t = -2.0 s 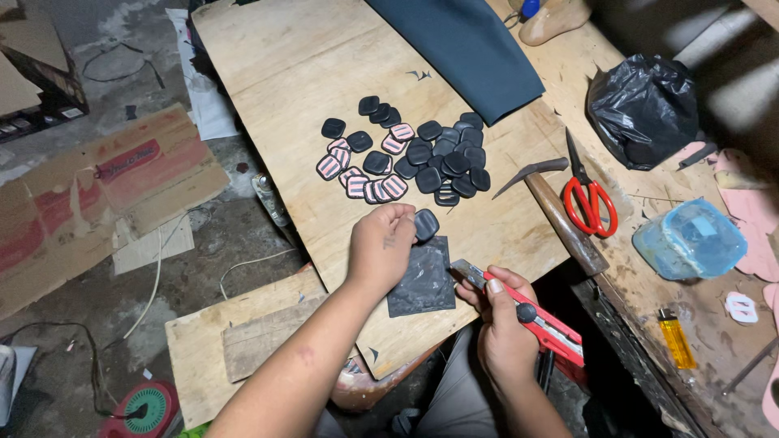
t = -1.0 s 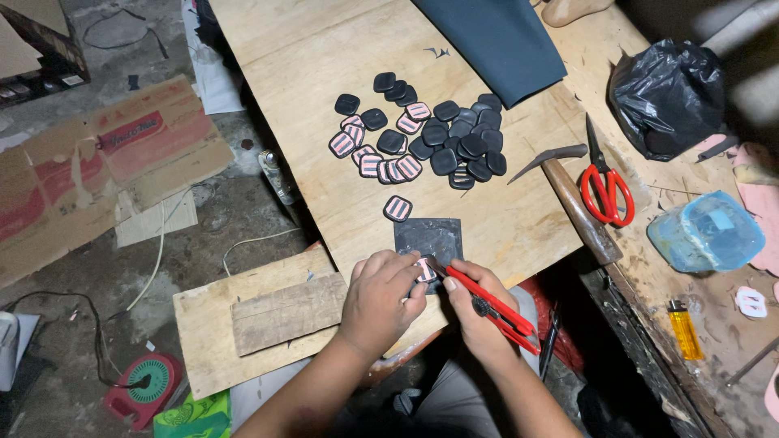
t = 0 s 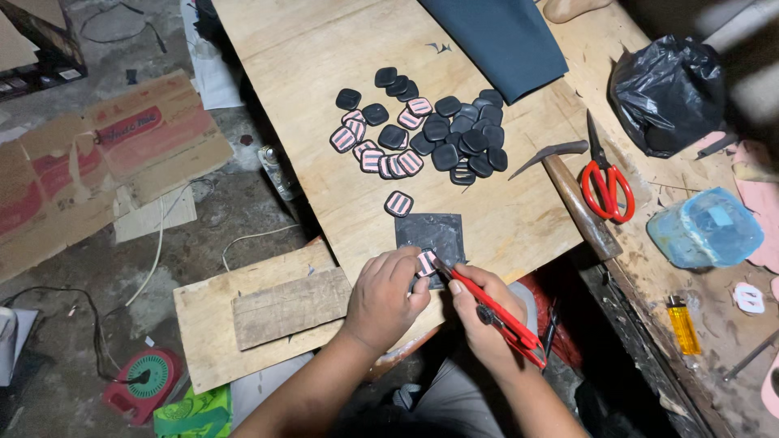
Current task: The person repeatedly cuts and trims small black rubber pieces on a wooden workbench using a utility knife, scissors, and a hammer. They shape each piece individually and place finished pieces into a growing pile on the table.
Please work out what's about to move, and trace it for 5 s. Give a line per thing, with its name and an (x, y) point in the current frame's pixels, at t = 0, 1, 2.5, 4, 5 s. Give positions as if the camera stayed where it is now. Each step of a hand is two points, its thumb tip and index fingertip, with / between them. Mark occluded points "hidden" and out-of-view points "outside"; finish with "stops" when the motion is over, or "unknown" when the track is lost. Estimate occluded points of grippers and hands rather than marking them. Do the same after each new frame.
red utility knife: (492, 311) (494, 302) (464, 318) (453, 286) (493, 271)
dark square cutting pad: (431, 248) (431, 248) (431, 248) (357, 258) (444, 249)
black rubber piece with pink stripes: (426, 263) (437, 261) (431, 261) (348, 201) hidden
left hand: (425, 285)/(419, 266) (432, 286)/(428, 267) (425, 287)/(421, 251) (344, 217)/(332, 195) (413, 178)/(418, 167)
right hand: (456, 285)/(463, 267) (457, 282)/(458, 268) (434, 286)/(440, 271) (424, 264)/(430, 250) (465, 246)/(466, 232)

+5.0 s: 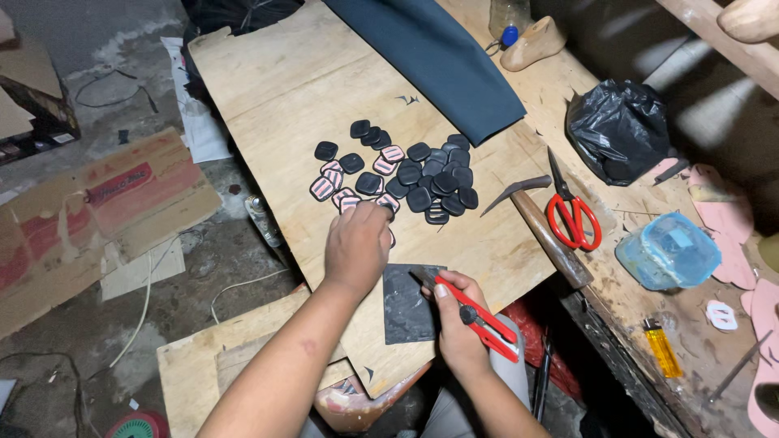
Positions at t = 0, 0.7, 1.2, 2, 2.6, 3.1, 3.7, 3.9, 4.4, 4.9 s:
red utility knife: (470, 313) (519, 316) (493, 327) (468, 333) (467, 339) (457, 306) (445, 355) (445, 360) (469, 351) (467, 325)
black rubber piece with pink stripes: hidden (417, 278) (413, 303) (412, 299) (412, 299) (417, 270) (414, 299) (413, 301) (406, 304) hidden
left hand: (386, 227)/(390, 218) (404, 288)/(411, 278) (421, 325)/(410, 293) (407, 318)/(401, 294) (409, 319)/(401, 291) (414, 294)/(408, 270) (407, 318)/(402, 294) (407, 321)/(402, 295) (394, 318)/(389, 300) (402, 221)/(404, 216)
right hand: (442, 289)/(441, 275) (490, 285)/(483, 272) (459, 300)/(456, 287) (436, 311)/(440, 293) (434, 318)/(438, 307) (430, 292)/(436, 275) (418, 332)/(422, 316) (418, 333)/(423, 315) (438, 322)/(446, 304) (442, 295)/(441, 283)

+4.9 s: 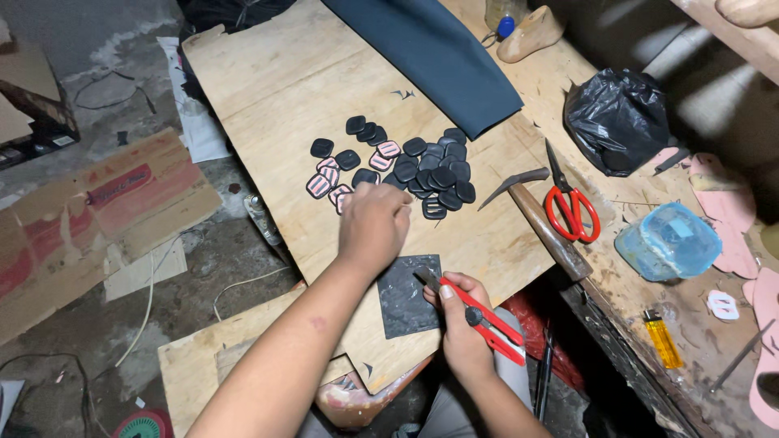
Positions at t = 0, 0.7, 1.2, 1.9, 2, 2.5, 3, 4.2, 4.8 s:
red utility knife: (475, 316) (483, 315) (504, 306) (479, 319) (476, 319) (472, 319) (472, 321) (444, 343) (469, 348)
black rubber piece with pink stripes: hidden hidden (410, 239) (412, 288) stops
left hand: (405, 209)/(407, 203) (440, 189)/(441, 176) (399, 231)/(401, 227) (407, 309)/(404, 288) (406, 309)/(405, 290) (406, 308)/(405, 288) (410, 310)/(407, 296) (406, 307)/(405, 296) (406, 305)/(406, 289)
right hand: (449, 286)/(447, 273) (459, 287)/(455, 275) (481, 277)/(472, 266) (444, 296)/(447, 280) (444, 297)/(446, 280) (437, 294)/(442, 278) (434, 302)/(436, 292) (418, 318)/(423, 303) (437, 317)/(441, 297)

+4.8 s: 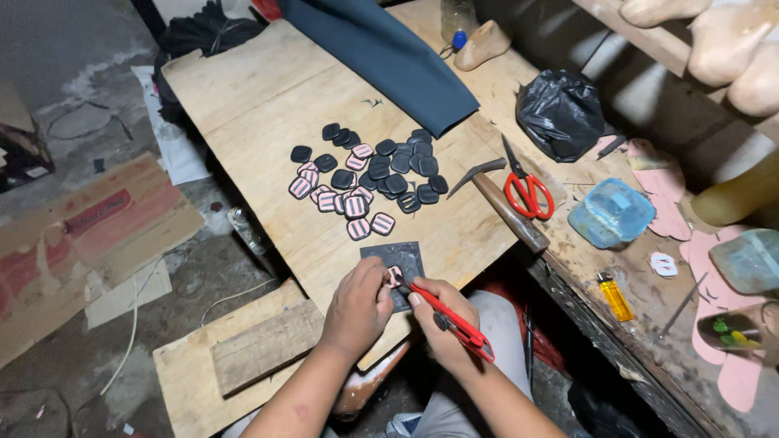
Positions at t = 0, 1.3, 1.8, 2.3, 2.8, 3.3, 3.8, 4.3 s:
red utility knife: (449, 320) (429, 234) (435, 231) (435, 238) stops
left hand: (390, 291)/(389, 275) (388, 268)/(386, 260) (384, 246)/(379, 234) (382, 244)/(382, 234) (378, 249)/(375, 247) stops
right hand: (419, 297)/(422, 280) (422, 254)/(443, 248) (429, 248)/(448, 248) (505, 293)/(506, 288) outside outside outside outside

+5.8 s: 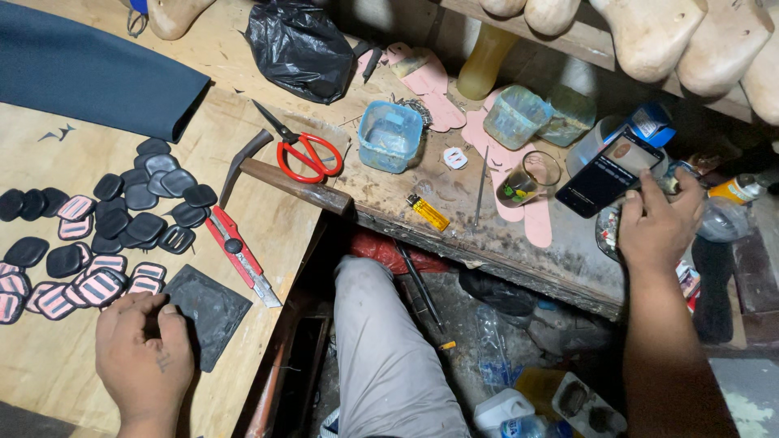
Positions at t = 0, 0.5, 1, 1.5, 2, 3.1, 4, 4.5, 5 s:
red utility knife: (240, 252) (240, 252) (240, 252) (240, 252) (231, 239) (280, 291) (264, 309) (277, 304) (261, 336)
black rubber piece with pink stripes: hidden hidden (148, 294) (147, 280) (171, 293) stops
black rubber piece with pink stripes: hidden hidden (186, 204) (158, 301) (169, 333) (197, 326) stops
left hand: (169, 310)/(165, 309) (182, 310)/(170, 297) (155, 317)/(152, 302) (150, 307)/(142, 289) (177, 344)/(152, 320) (203, 347)/(190, 334) (207, 342)/(196, 338) (198, 346)/(183, 336) (208, 342)/(183, 329)
right hand: (633, 203)/(641, 185) (443, 228)/(456, 224) (184, 216)/(186, 196) (172, 300)/(174, 292) (237, 270)/(250, 243) (228, 308)/(224, 291) (208, 325)/(208, 312) (222, 320)/(219, 301) (208, 340)/(198, 321)

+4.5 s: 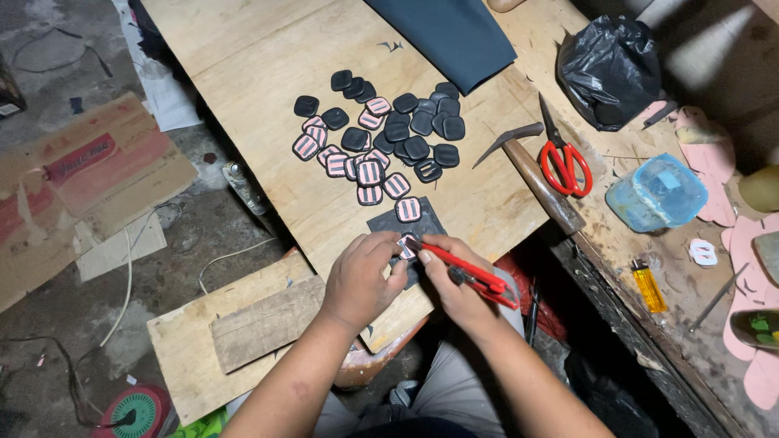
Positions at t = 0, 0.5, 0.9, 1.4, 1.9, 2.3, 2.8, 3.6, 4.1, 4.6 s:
red utility knife: (464, 271) (444, 288) (453, 293) (458, 291) (497, 232) (482, 232) (465, 234) (466, 231) (470, 266) (462, 270)
black rubber piece with pink stripes: (408, 247) (407, 244) (410, 244) (419, 247) (412, 238) hidden hidden (397, 177) stops
black rubber piece with pink stripes: hidden hidden hidden hidden hidden (416, 146) (413, 153) (403, 252) (409, 252) (408, 248)
left hand: (400, 263)/(397, 248) (405, 265)/(397, 243) (405, 265)/(397, 246) (412, 266)/(411, 251) (413, 255)/(402, 237) (411, 175)/(410, 158) (408, 148)/(408, 144) (401, 270)/(398, 250) stops
right hand: (426, 255)/(428, 239) (412, 264)/(416, 245) (419, 275)/(423, 256) (424, 273)/(426, 258) (465, 212)/(461, 202) (455, 213)/(452, 204) (447, 217)/(445, 208) (446, 214)/(446, 203) (436, 253)/(434, 238) (425, 254)/(427, 238)

